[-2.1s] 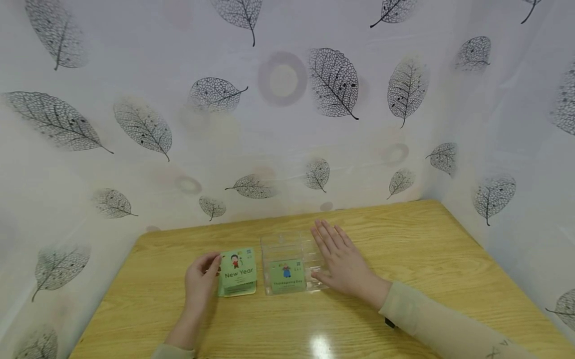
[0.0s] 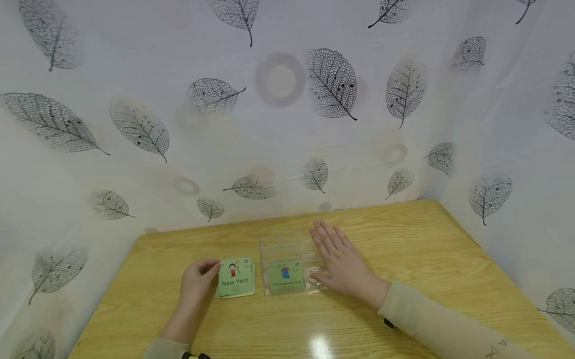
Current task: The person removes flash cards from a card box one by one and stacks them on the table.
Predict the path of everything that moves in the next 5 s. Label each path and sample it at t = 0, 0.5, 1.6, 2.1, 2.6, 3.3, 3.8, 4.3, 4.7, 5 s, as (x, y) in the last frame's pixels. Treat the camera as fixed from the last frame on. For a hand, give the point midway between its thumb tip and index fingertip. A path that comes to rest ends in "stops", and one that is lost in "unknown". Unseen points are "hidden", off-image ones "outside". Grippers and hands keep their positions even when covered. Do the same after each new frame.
left hand: (218, 265) (218, 265) (216, 263) (218, 263) (221, 263) (229, 264) (236, 265) (243, 265) (248, 265) (250, 264)

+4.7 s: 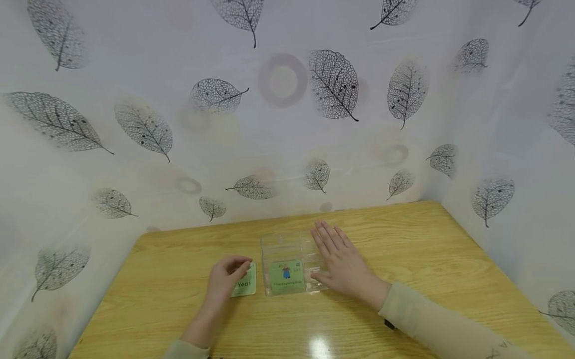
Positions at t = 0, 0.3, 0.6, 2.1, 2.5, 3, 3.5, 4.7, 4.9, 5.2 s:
left hand: (249, 264) (252, 263) (255, 265) (264, 265) (266, 266) (267, 267) (268, 269) (267, 267) stops

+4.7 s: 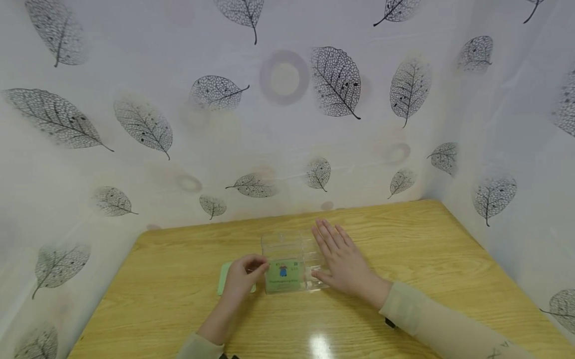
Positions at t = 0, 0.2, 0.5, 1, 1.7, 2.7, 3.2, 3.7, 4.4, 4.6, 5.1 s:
green Thanksgiving Day flash card: (284, 273) (284, 272) (282, 271) (282, 269) (278, 264) (271, 265) (267, 266) (262, 267) (255, 268) (254, 269) (248, 270)
left hand: (268, 266) (267, 265) (266, 263) (265, 261) (261, 257) (253, 255) (250, 255) (245, 256) (238, 257) (236, 257) (229, 258)

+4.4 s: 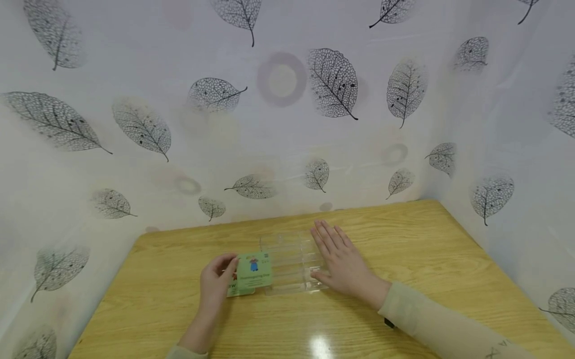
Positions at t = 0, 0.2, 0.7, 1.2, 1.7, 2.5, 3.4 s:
green Thanksgiving Day flash card: (254, 269) (253, 270) (247, 271) (241, 272) (237, 273) stops
left hand: (236, 258) (234, 258) (228, 259) (222, 260) (218, 260) (218, 264) (219, 265)

